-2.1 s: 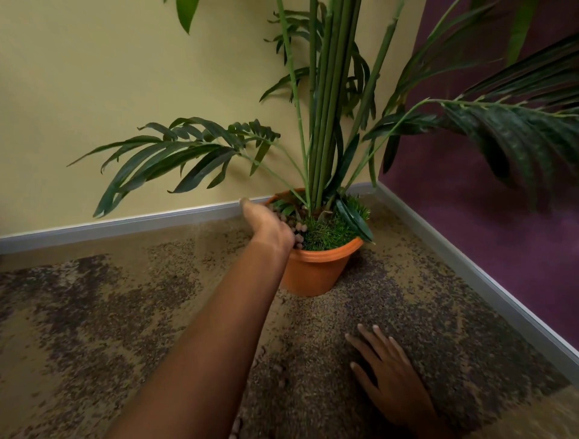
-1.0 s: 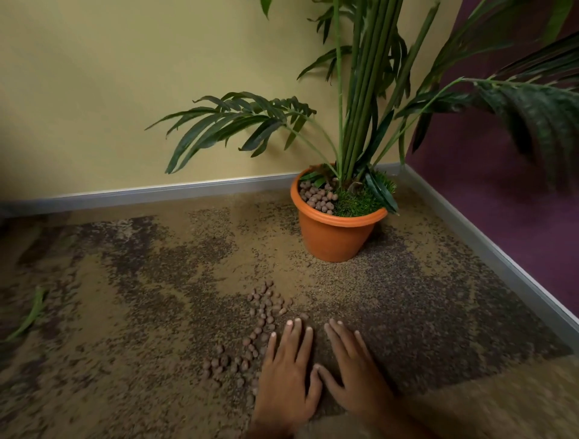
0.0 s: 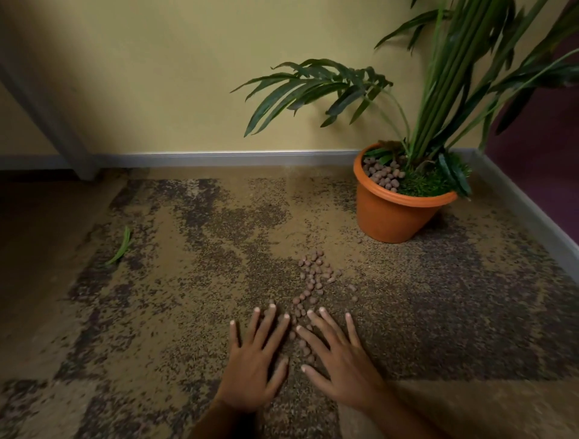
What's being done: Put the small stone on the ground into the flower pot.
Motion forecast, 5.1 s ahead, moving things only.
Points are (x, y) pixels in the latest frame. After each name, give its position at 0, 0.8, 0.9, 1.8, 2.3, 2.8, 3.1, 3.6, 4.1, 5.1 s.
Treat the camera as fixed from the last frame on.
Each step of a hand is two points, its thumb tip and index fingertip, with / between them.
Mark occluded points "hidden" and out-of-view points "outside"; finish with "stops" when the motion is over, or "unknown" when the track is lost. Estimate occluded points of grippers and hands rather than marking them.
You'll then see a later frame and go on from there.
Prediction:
handful of brown clay pebbles: (307, 303) (319, 295) (324, 294) (389, 280) (429, 183) (418, 183) stops
handful of brown clay pebbles: hidden hidden hidden (301, 284) (344, 251) (381, 194) (414, 170) (396, 171) hidden hidden
left hand: (289, 361)/(287, 322) (300, 308)/(297, 299) (300, 307)/(298, 296) (290, 277)/(302, 274) (337, 238)/(354, 236) (360, 177)/(388, 176) (394, 142)/(420, 144) (368, 163)/(388, 175) (342, 287)/(337, 261) (322, 273)/(299, 246)
right hand: (302, 370)/(300, 336) (320, 310)/(322, 304) (323, 311)/(327, 304) (387, 266)/(380, 268) (429, 179)/(416, 174) (438, 198)/(433, 174) (437, 201)/(438, 186) (434, 202)/(444, 183) (394, 263)/(397, 233) (327, 276)/(338, 247)

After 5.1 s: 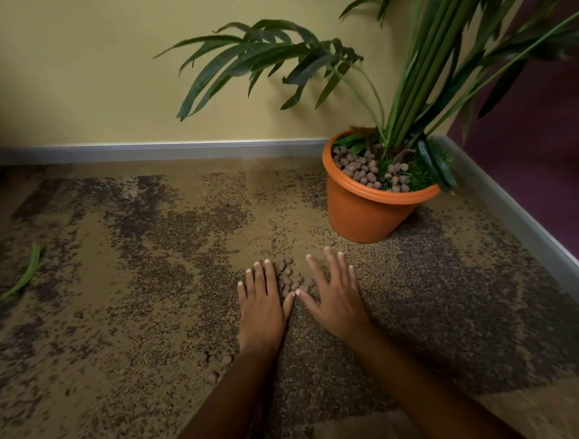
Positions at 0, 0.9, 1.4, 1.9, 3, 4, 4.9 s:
long green leaf: (436, 163) (436, 163) (436, 163) (436, 163) (442, 178) (456, 275) (456, 275)
handful of brown clay pebbles: (303, 285) (301, 276) (315, 282) (374, 288) hidden (402, 178) (402, 178)
handful of brown clay pebbles: (284, 274) (276, 273) (278, 281) (280, 291) (303, 297) (338, 142) (358, 157)
left hand: (292, 286)/(263, 255) (281, 276)/(274, 273) (287, 278)/(280, 277) (275, 276)/(279, 279) (296, 281)/(316, 271) (311, 135)/(334, 126) (345, 274)/(335, 234)
right hand: (298, 288)/(309, 252) (297, 284)/(304, 280) (307, 282)/(313, 275) (376, 271)/(366, 271) (389, 161)/(433, 138) (392, 285)/(399, 267) (378, 303)/(380, 281)

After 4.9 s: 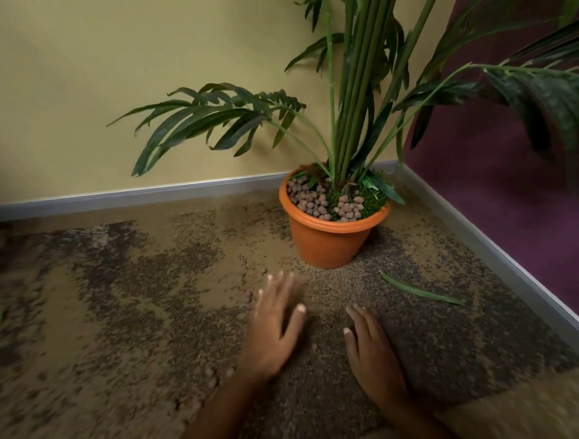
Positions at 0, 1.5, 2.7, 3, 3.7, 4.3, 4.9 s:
handful of brown clay pebbles: hidden hidden (344, 319) (378, 258) (360, 201) hidden hidden
handful of brown clay pebbles: hidden hidden hidden hidden (264, 293) (320, 194) (309, 196)
left hand: (303, 305)/(292, 267) (182, 401)/(174, 367) (231, 379)/(222, 391) (206, 342)/(214, 357) (242, 283)/(264, 274) (275, 143)/(300, 160) (279, 296)/(267, 269)
right hand: (344, 328)/(345, 305) (198, 423)/(195, 408) (339, 304)/(328, 303) (370, 274)/(367, 245) (380, 199)/(384, 173) (374, 225)/(375, 197) (305, 324)/(313, 293)

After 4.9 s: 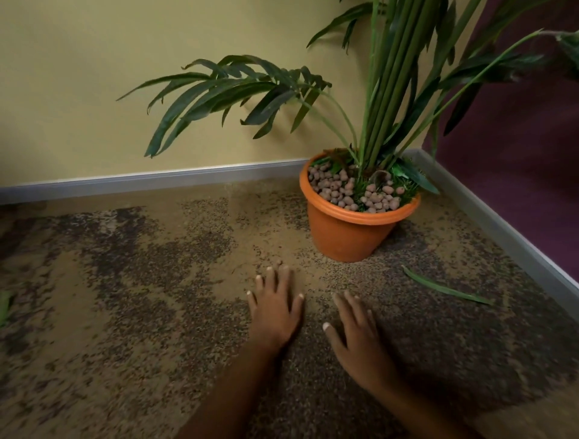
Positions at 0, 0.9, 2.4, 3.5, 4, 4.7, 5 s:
handful of brown clay pebbles: hidden hidden hidden (300, 399) (318, 336) (386, 325) (410, 341)
left hand: (298, 289)/(285, 261) (262, 310)/(262, 283) (240, 340)/(227, 307) (291, 387)/(292, 373) (308, 319)/(307, 307) (271, 273)/(276, 237) (281, 268)/(282, 257)
right hand: (325, 319)/(333, 287) (371, 350)/(349, 331) (411, 193)/(383, 165) (294, 410)/(292, 392) (314, 318)/(293, 322) (380, 317)/(372, 312) (401, 329)/(392, 323)

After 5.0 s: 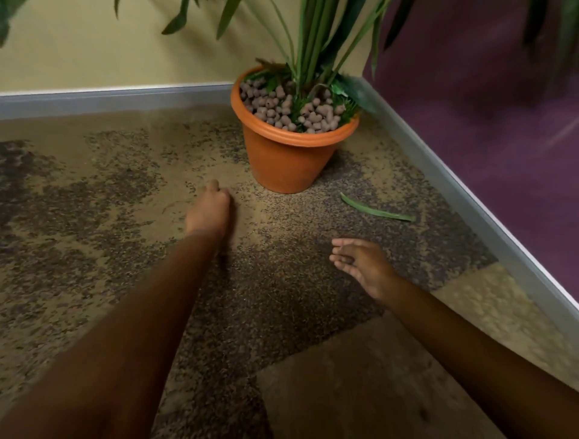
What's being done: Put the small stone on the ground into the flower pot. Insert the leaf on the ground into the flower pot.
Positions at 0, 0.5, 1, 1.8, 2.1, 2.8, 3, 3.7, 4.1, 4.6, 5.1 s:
long green leaf: (375, 212) (375, 212) (375, 212) (375, 212) (375, 212) (375, 212) (375, 212) (371, 211) (367, 189) (303, 61) (296, 70)
handful of brown clay pebbles: (346, 259) (356, 266) (363, 264) (373, 261) (362, 180) (349, 90) (327, 106) hidden hidden hidden hidden
left hand: (219, 203)/(220, 193) (337, 252)/(364, 253) (366, 291)/(387, 295) (353, 229)/(377, 236) (334, 179)/(332, 157) (277, 229)/(272, 225) (284, 229)/(270, 219) (287, 226)/(278, 200) (285, 228)/(277, 201) (280, 238)/(275, 208) (279, 241)/(275, 209)
right hand: (338, 249)/(331, 246) (371, 249)/(353, 236) (409, 390)/(419, 384) (371, 245)/(342, 248) (362, 175)/(344, 157) (359, 101)/(349, 80) (369, 114)/(354, 88) (388, 216)/(382, 209) (383, 199)/(379, 199) (342, 77)/(337, 65) (333, 80)/(323, 65)

